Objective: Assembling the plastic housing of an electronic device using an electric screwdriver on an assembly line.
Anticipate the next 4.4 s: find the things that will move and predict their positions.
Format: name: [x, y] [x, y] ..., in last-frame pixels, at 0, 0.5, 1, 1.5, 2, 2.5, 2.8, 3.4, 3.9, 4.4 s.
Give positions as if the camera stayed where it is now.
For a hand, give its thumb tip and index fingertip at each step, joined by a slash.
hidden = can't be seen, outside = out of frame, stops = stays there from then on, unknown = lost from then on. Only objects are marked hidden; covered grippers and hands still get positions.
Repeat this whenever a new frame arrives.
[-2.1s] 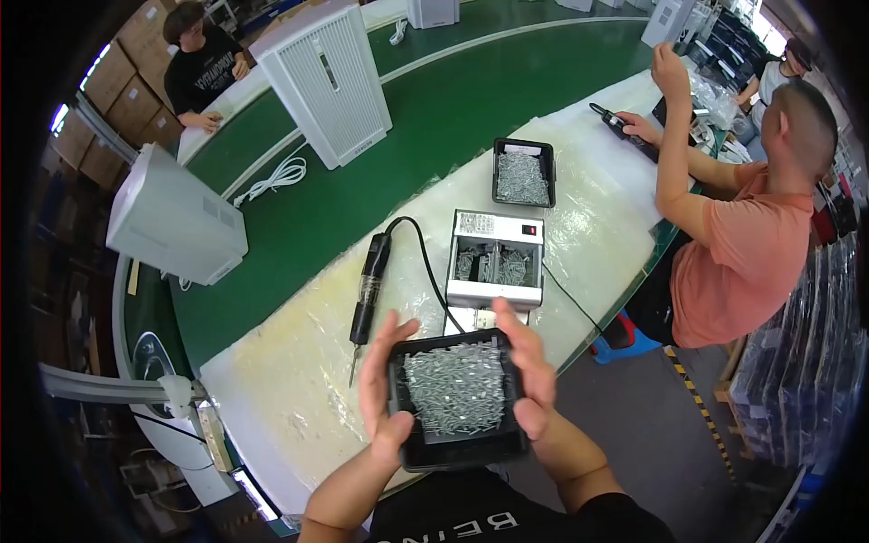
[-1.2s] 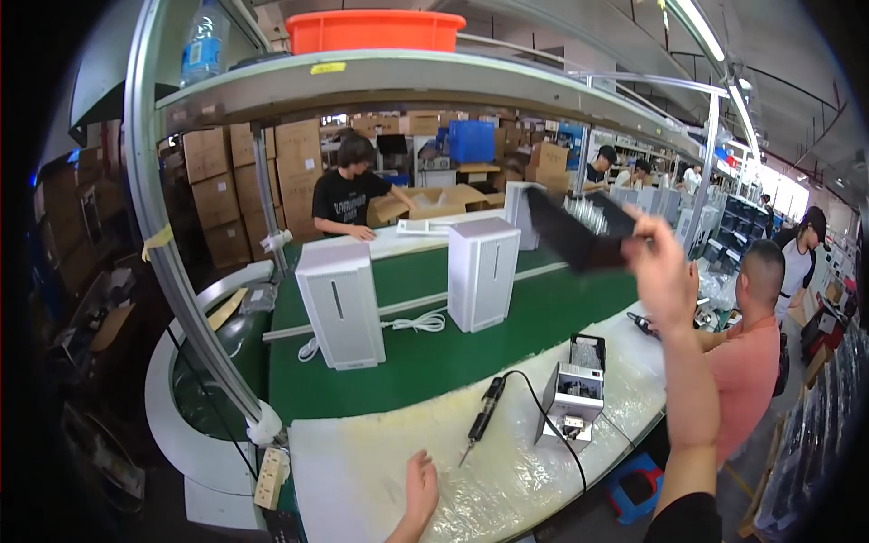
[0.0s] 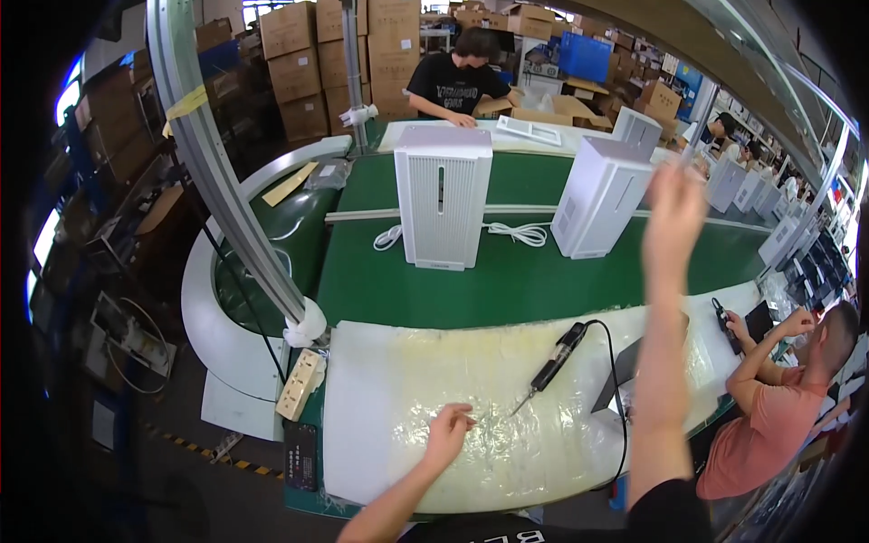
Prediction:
black electric screwdriver: [557, 358] [558, 360] [570, 366] [585, 378] [710, 424] [684, 414] [696, 402] [631, 355] [629, 351] [689, 406]
white plastic appliance with cord: [443, 197] [449, 194] [446, 211] [412, 326] [418, 453] [449, 454] [447, 451] [444, 452] [442, 449] [437, 447]
left hand: [463, 417]/[469, 410] [474, 143]/[467, 121] [484, 155]/[466, 151] [301, 290]/[329, 314] [305, 414]/[321, 425] [517, 429]/[518, 384] [528, 427]/[530, 381] [529, 429]/[526, 385] [527, 429]/[525, 384] [415, 446]/[415, 400]
right hand: [671, 167]/[664, 173] [556, 356]/[570, 362] [565, 368]/[575, 359] [584, 376]/[592, 365] [720, 413]/[754, 396] [688, 408]/[719, 397] [721, 398]/[747, 358] [635, 359]/[679, 286] [621, 362]/[672, 283] [696, 398]/[725, 392]

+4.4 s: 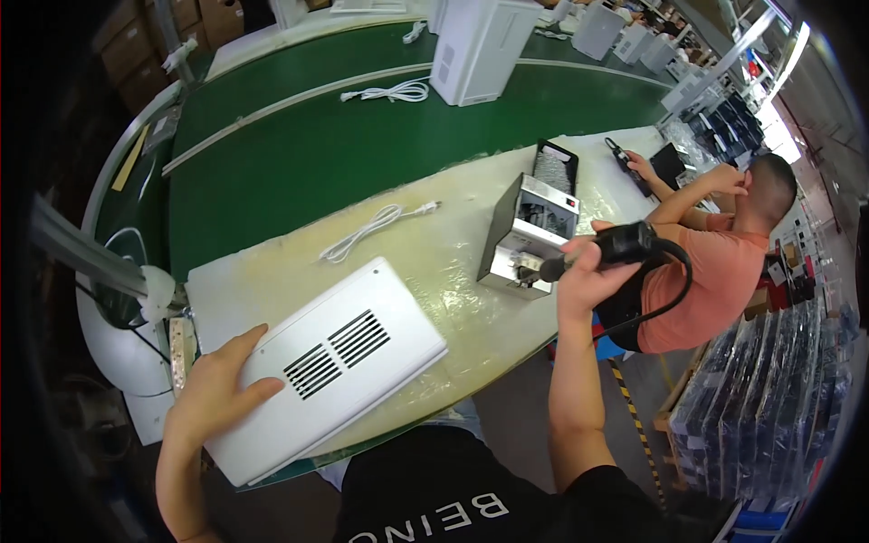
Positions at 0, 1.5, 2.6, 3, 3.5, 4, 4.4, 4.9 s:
black electric screwdriver: [595, 251] [238, 354] [176, 413] [194, 394] [173, 342] [160, 341] [149, 308] [574, 172]
white plastic appliance with cord: [326, 369] [288, 393] [287, 394] [286, 396] [296, 389] [297, 389] [295, 391] [321, 371]
left hand: [276, 385]/[260, 330] [279, 361]/[270, 353] [284, 362]/[271, 358] [280, 361]/[269, 358] [299, 366]/[270, 345] [299, 363]/[274, 345] [296, 367]/[273, 346] [185, 411]/[199, 387]
right hand: [602, 241]/[640, 231] [185, 429]/[234, 132] [153, 469]/[143, 253] [130, 430]/[149, 242] [123, 400]/[182, 124] [128, 388]/[163, 165] [132, 349]/[143, 199] [574, 142]/[589, 135]

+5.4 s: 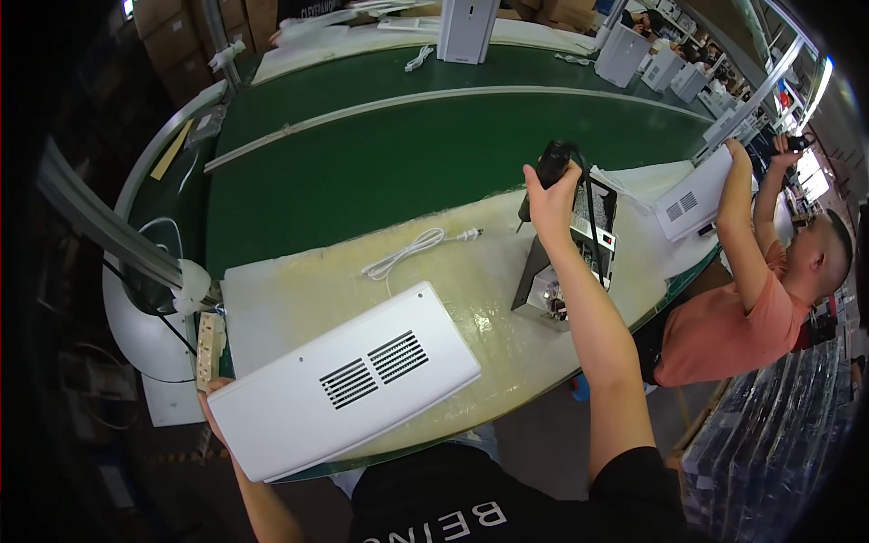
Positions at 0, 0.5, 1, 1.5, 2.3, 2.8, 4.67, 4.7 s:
black electric screwdriver: [546, 179] [631, 173] [744, 90] [743, 70] outside outside hidden hidden
white plastic appliance with cord: [345, 380] [305, 360] [307, 326] [304, 324] [310, 323] [317, 323] [307, 331] [302, 333]
left hand: [198, 390]/[221, 396] [239, 259]/[236, 270] [331, 216]/[336, 176] [336, 215]/[348, 197] [347, 248]/[330, 200] [355, 246]/[335, 193] [224, 337]/[213, 286] [225, 336]/[213, 285]
right hand: [526, 169]/[560, 156] [642, 147]/[639, 137] unknown

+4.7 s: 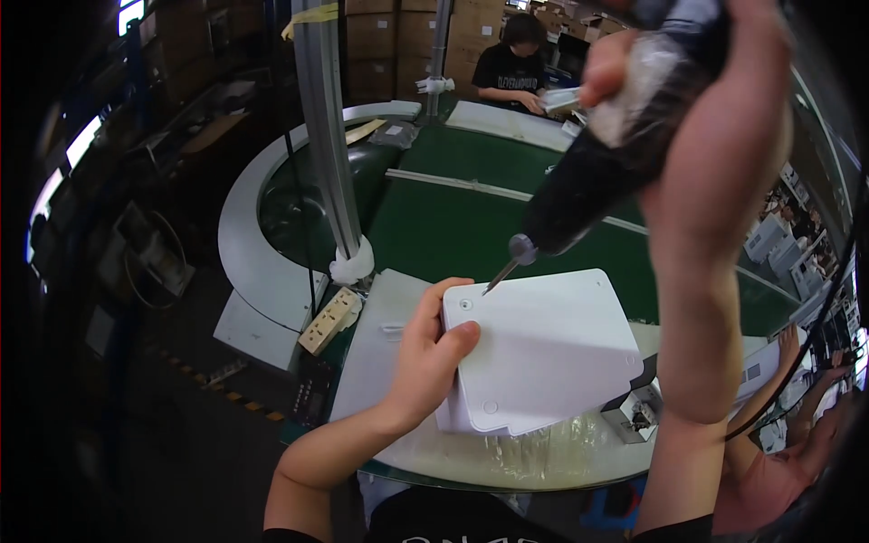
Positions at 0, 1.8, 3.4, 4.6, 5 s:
black electric screwdriver: [627, 122] [722, 410] [609, 309] [714, 425] [692, 411]
white plastic appliance with cord: [539, 352] [483, 366] [493, 396] [500, 396] [524, 387]
left hand: [471, 326]/[468, 284] [374, 312]/[398, 325] [517, 387]/[514, 355] [395, 360]/[394, 332] [427, 383]/[415, 354]
right hand: [775, 12]/[688, 3] [750, 406]/[748, 392] [661, 307]/[646, 242] [737, 421]/[749, 410] [708, 407]/[721, 393]

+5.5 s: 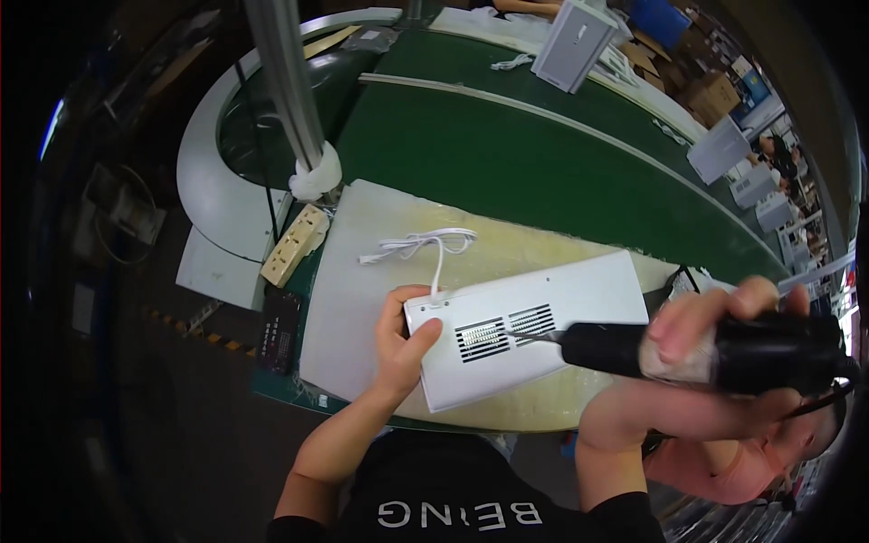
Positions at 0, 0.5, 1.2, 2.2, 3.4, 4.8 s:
black electric screwdriver: [686, 353] [566, 267] [526, 223] [688, 369] [473, 258] [578, 390]
white plastic appliance with cord: [527, 329] [503, 339] [499, 345] [524, 320] [486, 350] [578, 126]
left hand: [438, 323]/[428, 293] [445, 326]/[436, 299] [442, 325]/[432, 295] [406, 322]/[398, 287] [449, 326]/[439, 294] [545, 114]/[544, 120]
right hand: [804, 401]/[794, 261] [704, 311]/[643, 137] [586, 258]/[560, 113] [710, 367]/[720, 341] [540, 353]/[516, 120] [607, 373]/[584, 358]

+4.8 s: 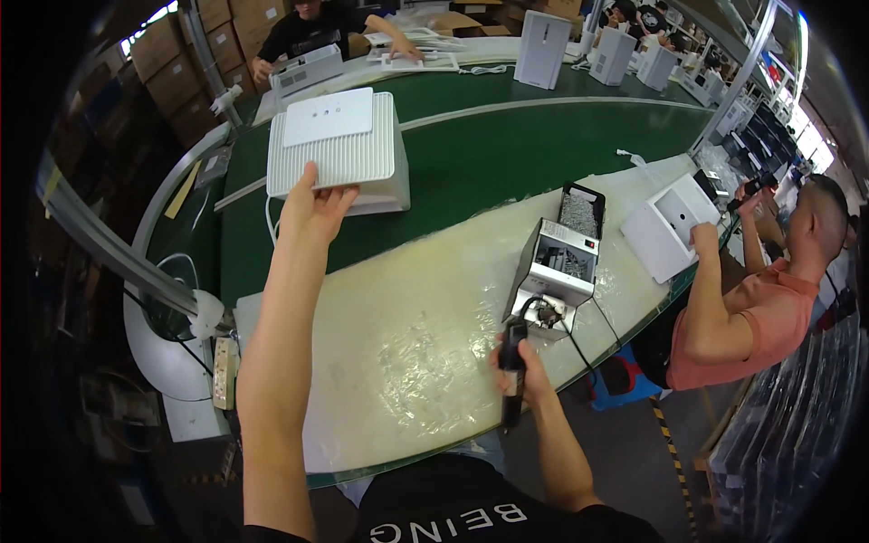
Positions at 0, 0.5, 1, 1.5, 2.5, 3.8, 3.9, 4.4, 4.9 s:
black electric screwdriver: [512, 369] [504, 374] [512, 377] [490, 322] [473, 303] stops
white plastic appliance with cord: [339, 152] [353, 136] [368, 141] [372, 154] stops
left hand: [307, 165]/[319, 165] [321, 99]/[329, 99] [342, 105]/[352, 108] [327, 323]/[332, 318] [331, 334]/[336, 330] [334, 293]/[341, 287] stops
right hand: [526, 341]/[498, 338] [511, 349]/[481, 346] [520, 349]/[490, 347] [471, 288]/[477, 294] [331, 301]/[331, 294] [344, 296]/[340, 300] [343, 295]/[339, 299] [338, 293]/[335, 300] [337, 292]/[339, 307]

